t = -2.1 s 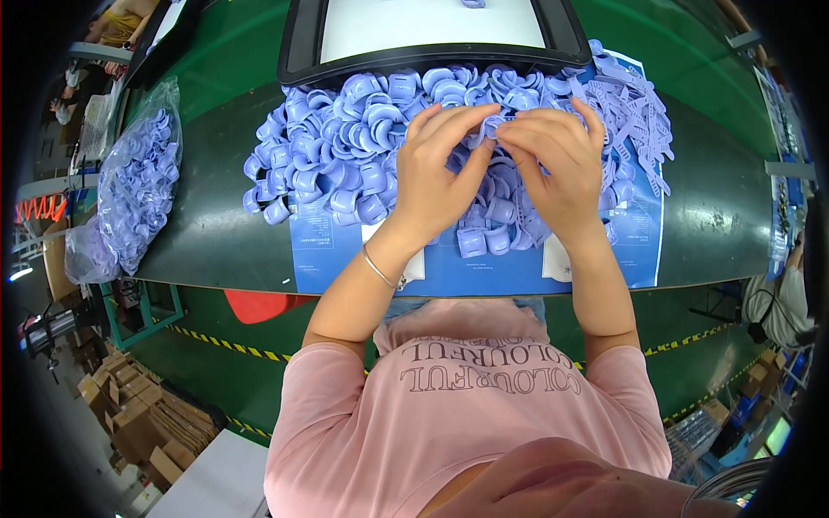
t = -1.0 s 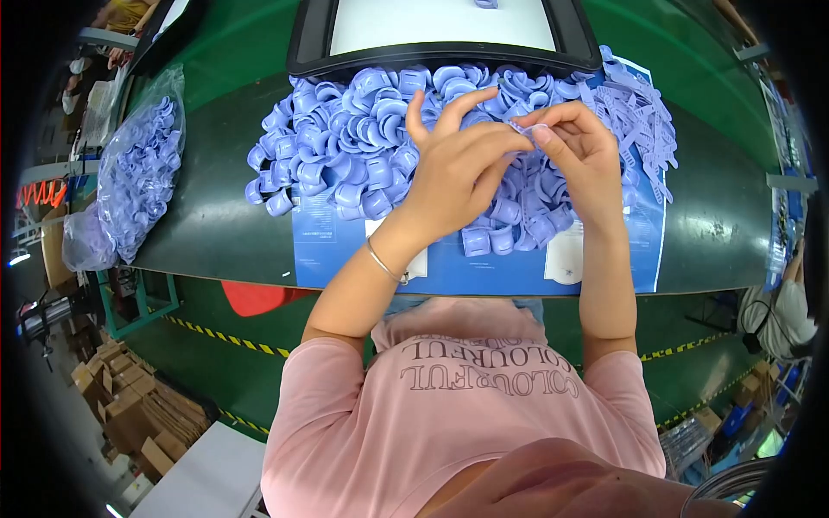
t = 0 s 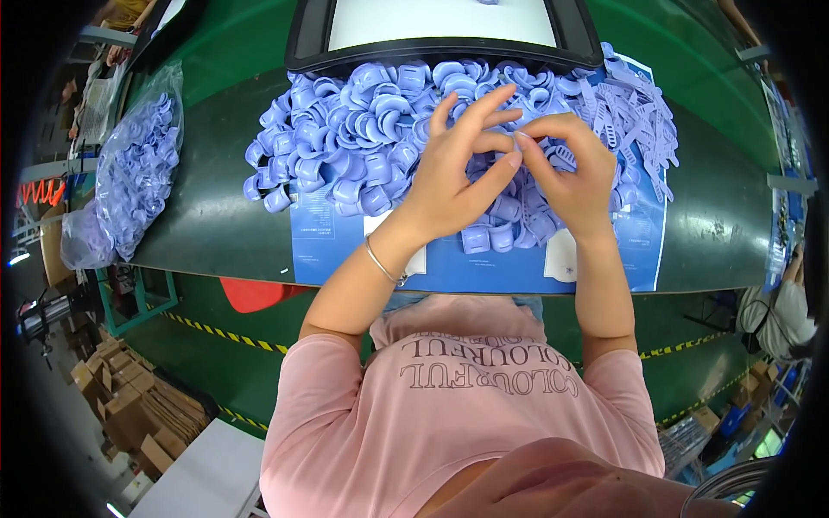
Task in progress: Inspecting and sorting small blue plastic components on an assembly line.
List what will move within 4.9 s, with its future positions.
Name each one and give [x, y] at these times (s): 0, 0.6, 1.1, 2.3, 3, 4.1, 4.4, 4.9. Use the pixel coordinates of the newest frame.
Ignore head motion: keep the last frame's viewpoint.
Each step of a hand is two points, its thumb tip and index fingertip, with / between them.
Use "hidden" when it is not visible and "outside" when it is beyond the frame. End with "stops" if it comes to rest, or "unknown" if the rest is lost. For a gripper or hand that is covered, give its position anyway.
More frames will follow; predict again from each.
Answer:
blue plastic shell with attached strap: [517, 142] [489, 131] [509, 134] [513, 142] [503, 125] [508, 121] [537, 240] [541, 226]
left hand: [515, 162]/[514, 93] [476, 139]/[485, 82] [508, 145]/[506, 88] [506, 154]/[509, 101] [496, 127]/[462, 62] [497, 131]/[503, 120] [462, 111]/[445, 66] [491, 161]/[489, 154]
right hand: [524, 138]/[529, 131] [527, 138]/[538, 135] [524, 136]/[529, 131] [523, 141]/[528, 139] [518, 136]/[512, 119] [506, 153]/[508, 104] [560, 273]/[525, 230] [584, 129]/[593, 107]

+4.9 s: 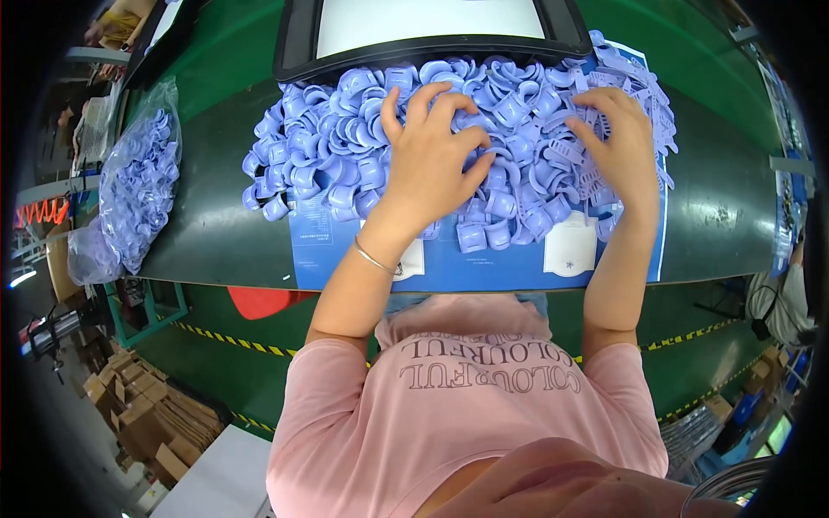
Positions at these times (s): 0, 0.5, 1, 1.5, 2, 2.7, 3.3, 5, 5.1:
curved blue plastic shell: hidden [488, 119] [472, 119] [471, 108] [485, 116] [492, 131] [489, 136] [520, 148] [519, 148]
slotted blue plastic strap: hidden [573, 78] [517, 98] [543, 111] [565, 114] [510, 140] [498, 135] [527, 125] [526, 125]
left hand: [484, 159]/[481, 152] [474, 120]/[474, 114] [480, 133]/[469, 99] [472, 119]/[461, 97] [483, 130]/[476, 102] [494, 142]/[497, 121] [480, 125]/[488, 122] [511, 161]/[522, 122] [510, 160]/[520, 122]
right hand: [577, 120]/[585, 97] [572, 101]/[576, 99] [538, 108]/[529, 108] [550, 118]/[555, 96] [568, 101]/[557, 106] [506, 138]/[502, 156] [503, 138]/[500, 153] [537, 111]/[538, 103] [537, 112]/[538, 103]

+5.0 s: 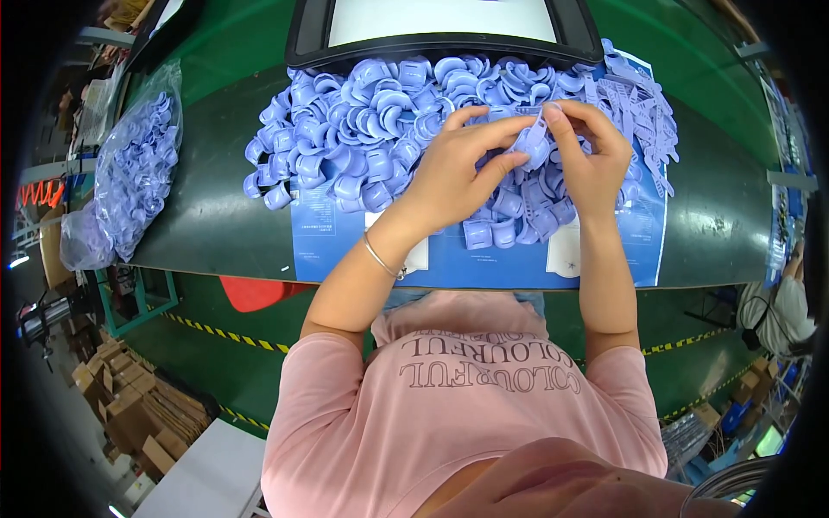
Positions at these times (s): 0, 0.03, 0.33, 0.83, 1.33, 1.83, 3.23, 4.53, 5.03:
curved blue plastic shell: [531, 148] [530, 148] [510, 127] [502, 119] [503, 121] [521, 136] [518, 130] [503, 124] [500, 125]
slotted blue plastic strap: [539, 126] [538, 126] [520, 109] [506, 115] [506, 118] [525, 130] [521, 124] [506, 123] [504, 123]
left hand: [522, 160]/[534, 122] [520, 159]/[532, 123] [507, 140]/[512, 106] [496, 131]/[504, 98] [500, 132]/[508, 101] [521, 149]/[527, 114] [509, 149]/[499, 77] [511, 141]/[490, 74] [514, 143]/[491, 70]
right hand: [549, 113]/[549, 105] [549, 114]/[550, 105] [533, 125]/[539, 106] [517, 138]/[519, 127] [519, 135]/[522, 121] [533, 130]/[533, 119] stops

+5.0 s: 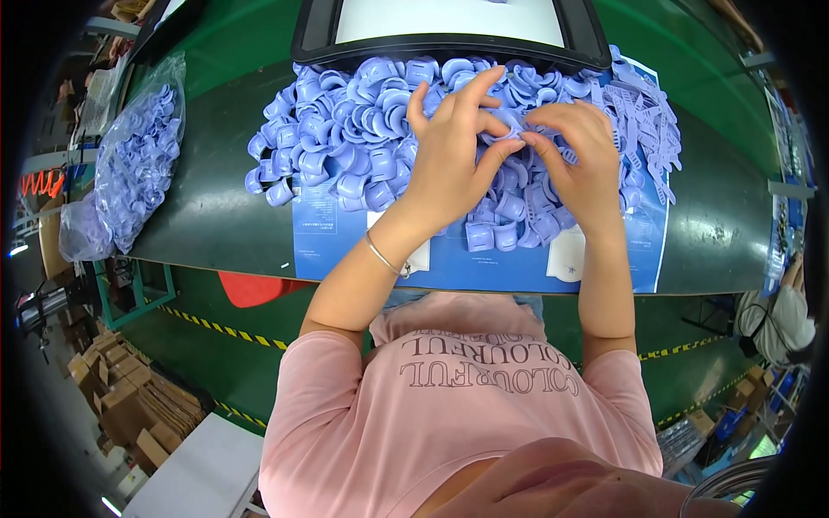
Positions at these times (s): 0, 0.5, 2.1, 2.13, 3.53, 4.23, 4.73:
curved blue plastic shell: [506, 127] [509, 128] [522, 131] [521, 131] [541, 241] stops
curved blue plastic shell: hidden hidden hidden hidden [500, 129] [502, 144] [503, 154]
slotted blue plastic strap: hidden hidden hidden hidden [553, 117] [538, 148] [533, 141]
left hand: [520, 146]/[499, 72] [522, 149]/[501, 73] [515, 141]/[497, 75] [514, 138]/[495, 73] [499, 137]/[494, 123] [520, 143]/[509, 128] [524, 181]/[504, 109]
right hand: [534, 133]/[538, 125] [532, 138]/[535, 130] [534, 142]/[534, 144] [534, 141]/[533, 143] [563, 120]/[563, 115] [537, 123]/[524, 131] [519, 146]/[516, 142]

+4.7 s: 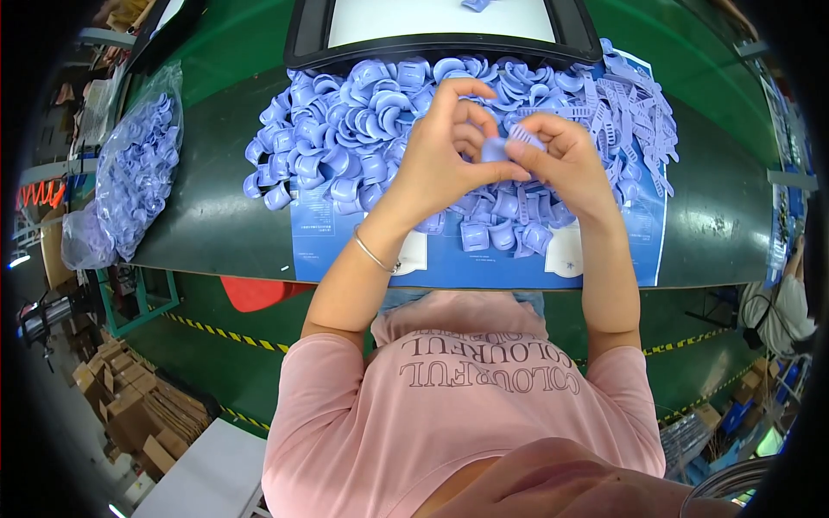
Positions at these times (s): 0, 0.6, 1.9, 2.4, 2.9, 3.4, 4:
curved blue plastic shell: [495, 152] [480, 100] [502, 125] [505, 128] [498, 125] hidden hidden
slotted blue plastic strap: [525, 137] [538, 127] [515, 130] [517, 125] [505, 125] hidden hidden
left hand: [517, 177]/[494, 107] [479, 113]/[465, 97] [499, 136]/[500, 114] [503, 136]/[505, 116] [496, 127]/[497, 120] [504, 132]/[496, 125] [466, 99]/[464, 88]
right hand: [511, 143]/[508, 139] [544, 103]/[519, 121] [519, 131]/[507, 150] [525, 124]/[511, 140] [514, 130]/[509, 129] [496, 154]/[495, 133] [470, 162]/[466, 129]

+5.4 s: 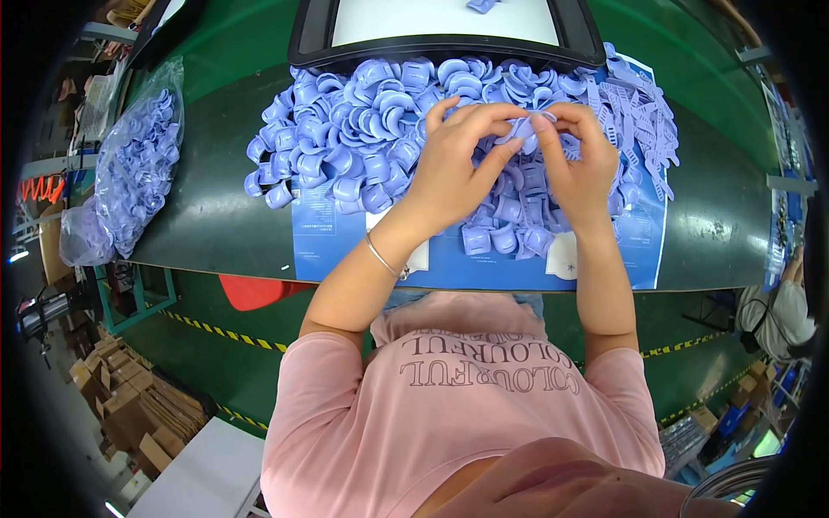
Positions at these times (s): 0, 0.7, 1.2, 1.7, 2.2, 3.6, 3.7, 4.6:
curved blue plastic shell: [521, 133] [503, 130] [506, 119] [509, 124] [525, 146] [526, 145] [524, 145] [512, 135]
slotted blue plastic strap: [539, 118] [514, 116] [511, 114] [515, 116] [542, 123] [528, 134] [525, 136] [516, 132]
left hand: [517, 148]/[523, 119] [509, 141]/[508, 117] [497, 133]/[499, 103] [509, 136]/[506, 101] [523, 155]/[525, 128] [517, 154]/[508, 89] [520, 160]/[512, 89] [515, 147]/[511, 92]
right hand: [536, 120]/[546, 115] [520, 131]/[524, 108] [523, 136]/[523, 122] [532, 128]/[534, 109] [555, 116]/[555, 110] [531, 131]/[539, 127] [528, 132]/[535, 128] [529, 132]/[530, 126]

